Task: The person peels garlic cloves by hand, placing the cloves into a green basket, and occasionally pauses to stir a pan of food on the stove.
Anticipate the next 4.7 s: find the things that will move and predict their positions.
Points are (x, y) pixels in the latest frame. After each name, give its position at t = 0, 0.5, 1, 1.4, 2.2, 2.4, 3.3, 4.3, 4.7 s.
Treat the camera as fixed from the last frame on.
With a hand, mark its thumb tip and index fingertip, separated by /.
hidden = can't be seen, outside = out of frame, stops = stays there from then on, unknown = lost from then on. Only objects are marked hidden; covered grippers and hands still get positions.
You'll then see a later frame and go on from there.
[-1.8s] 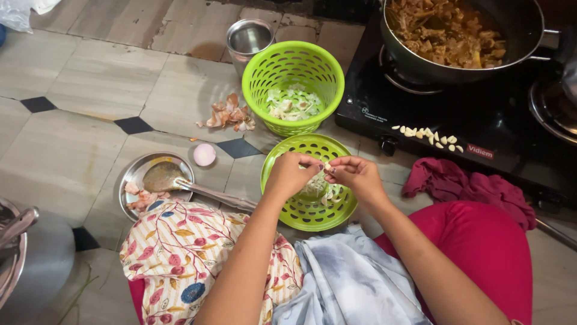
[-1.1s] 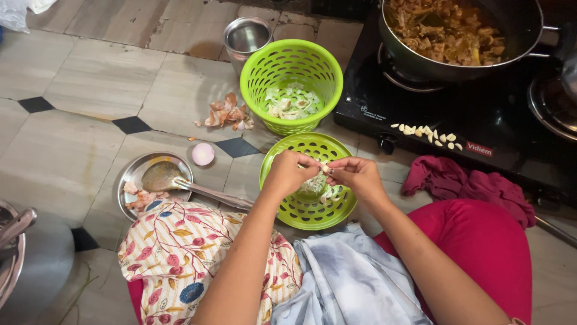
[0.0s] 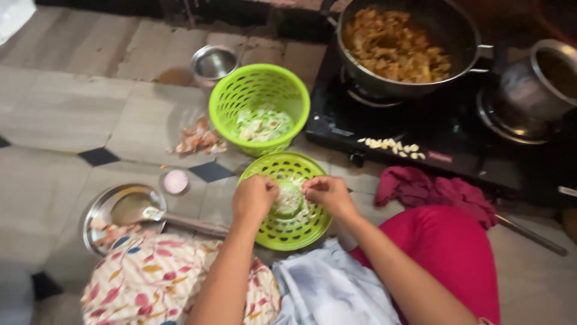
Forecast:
garlic clove: (305, 186) (360, 165) (427, 154) (424, 158) stops
garlic clove: hidden hidden hidden hidden (320, 198) (340, 194) (342, 200) (299, 186) (301, 186)
left hand: (276, 188)/(273, 189) (278, 195)/(274, 195) (279, 192)/(276, 193) (282, 185)/(274, 185) (277, 188)/(273, 184) (275, 188)/(272, 185) (274, 184)/(272, 182) (293, 192)/(295, 193) (295, 193)/(295, 187)
right hand: (307, 192)/(304, 188) (364, 169)/(363, 162) (433, 153)/(433, 147) (363, 178)/(360, 176) (322, 196)/(323, 193) (342, 191)/(339, 189) (341, 203)/(343, 188) (308, 186)/(306, 180) (307, 188)/(309, 182)

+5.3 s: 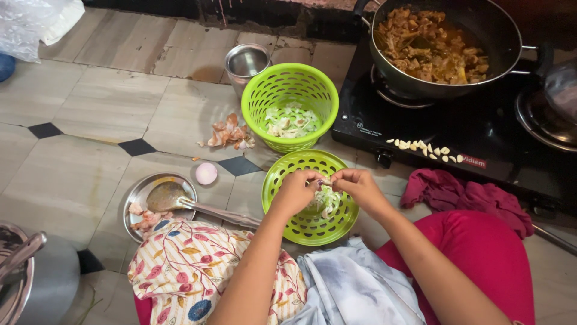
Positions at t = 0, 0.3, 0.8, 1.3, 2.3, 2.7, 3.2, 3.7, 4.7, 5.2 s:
garlic clove: (326, 182) (326, 184) (325, 186) (311, 184) (324, 180) stops
left hand: (319, 183)/(325, 179) (316, 184)/(323, 180) (318, 187)/(327, 190) (306, 182)/(313, 180) (320, 180)/(320, 176) stops
right hand: (335, 184)/(331, 185) (335, 183)/(333, 186) (336, 179)/(331, 181) (326, 195)/(322, 185) (328, 183)/(327, 173) (327, 184)/(325, 175) (327, 184)/(324, 173) (328, 183)/(324, 173) stops

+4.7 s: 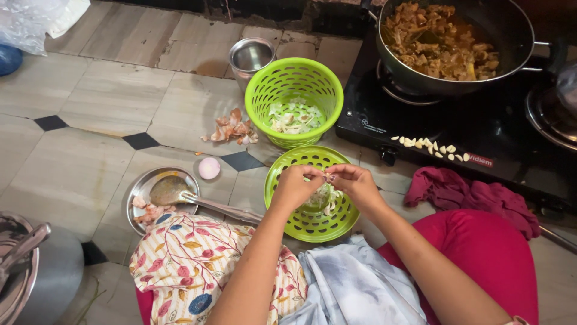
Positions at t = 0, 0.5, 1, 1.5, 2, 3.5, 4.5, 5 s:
garlic clove: (328, 177) (329, 178) (328, 177) (330, 176) (330, 177) (328, 176) (327, 176) (374, 154)
left hand: (324, 178)/(321, 174) (322, 179)/(323, 174) (323, 177)/(323, 176) (324, 179)/(325, 176) (323, 179)/(323, 175) (318, 175)/(315, 172) (318, 177)/(317, 175) (310, 187)/(295, 189)
right hand: (333, 181)/(328, 171) (335, 180)/(328, 172) (336, 177)/(329, 172) (336, 178)/(329, 171) (335, 179)/(329, 172) (337, 176)/(331, 173) (335, 178)/(330, 174) (376, 158)/(375, 152)

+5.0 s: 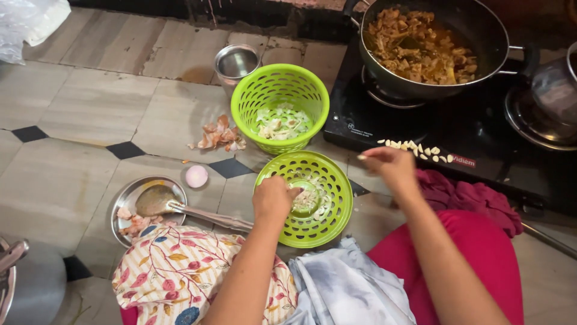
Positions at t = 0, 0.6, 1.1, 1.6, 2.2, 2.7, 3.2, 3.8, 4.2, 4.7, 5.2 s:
green perforated basket lid: (303, 200) (303, 200) (303, 200) (303, 200) (303, 200) (303, 200) (303, 200) (303, 200) (303, 200) (287, 203) (284, 202)
garlic clove: (362, 157) (450, 153) (444, 153) stops
garlic clove: hidden hidden hidden (323, 209) (337, 193) (359, 188) (357, 190) (360, 194) (363, 173) (340, 181) (320, 188)
left hand: (300, 191)/(286, 194) (299, 184)/(289, 188) (295, 188)/(289, 180) (296, 191)/(289, 180) (296, 192)/(288, 179) (296, 191)/(288, 178) (296, 191)/(288, 177) (297, 191)/(290, 178) (296, 191)/(290, 178) (306, 182)/(305, 179) (320, 188)/(318, 183)
right hand: (365, 161)/(364, 155) (455, 160)/(457, 149) (372, 173)/(369, 169) (325, 214)/(321, 210) (337, 195)/(338, 192) (364, 185)/(358, 182) (358, 189)/(356, 184) (364, 189)/(364, 186) (368, 176)/(366, 175) (346, 178)/(342, 174) (325, 190)/(325, 184)

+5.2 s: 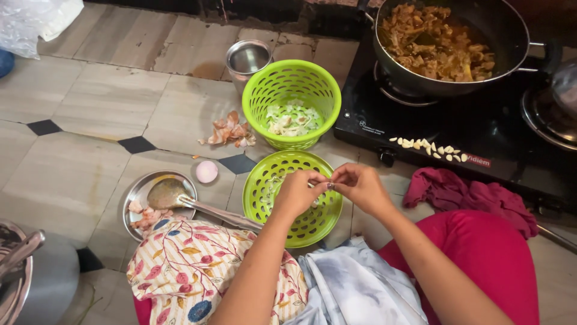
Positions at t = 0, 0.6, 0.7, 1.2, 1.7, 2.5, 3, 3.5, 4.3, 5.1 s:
green perforated basket lid: (293, 199) (302, 199) (313, 199) stops
garlic clove: (329, 185) (317, 182) (319, 181) (331, 186) (329, 179) (327, 177) (329, 176) (332, 175) (336, 174) (316, 169)
left hand: (330, 186)/(327, 181) (317, 181)/(317, 178) (319, 181)/(319, 177) (327, 185)/(328, 181) (326, 178)/(328, 173) (323, 178)/(325, 174) (325, 178)/(328, 171) (326, 175)/(331, 166) (329, 179)/(330, 174) (311, 167)/(313, 163)
right hand: (334, 187)/(334, 182) (342, 190)/(342, 180) (346, 188)/(350, 180) (335, 187)/(334, 192) (334, 184)/(333, 188) (332, 184)/(333, 177) (335, 183)/(335, 179) (337, 177)/(333, 178) (340, 177)/(336, 177) (335, 182)/(333, 184)

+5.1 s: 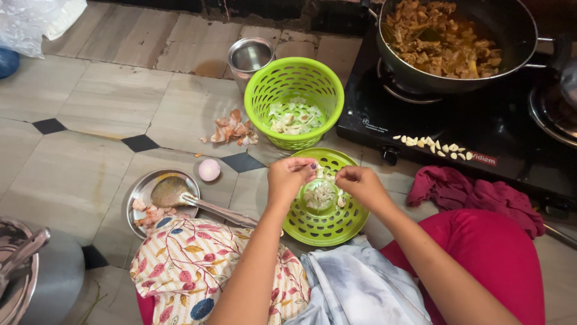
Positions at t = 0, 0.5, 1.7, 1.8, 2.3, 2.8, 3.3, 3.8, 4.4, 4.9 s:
garlic clove: (318, 168) (319, 171) (330, 177) (331, 177) (327, 176) (328, 175) (328, 172) (331, 177) stops
left hand: (313, 166)/(315, 162) (313, 171)/(319, 165) (325, 179)/(326, 156) (327, 180)/(328, 155) (322, 178)/(313, 149) (321, 175)/(307, 152) (321, 172)/(307, 152) (324, 177)/(312, 155) (318, 173)/(307, 156) (327, 178)/(324, 174)
right hand: (337, 181)/(336, 183) (334, 184)/(328, 183) (336, 178)/(333, 173) stops

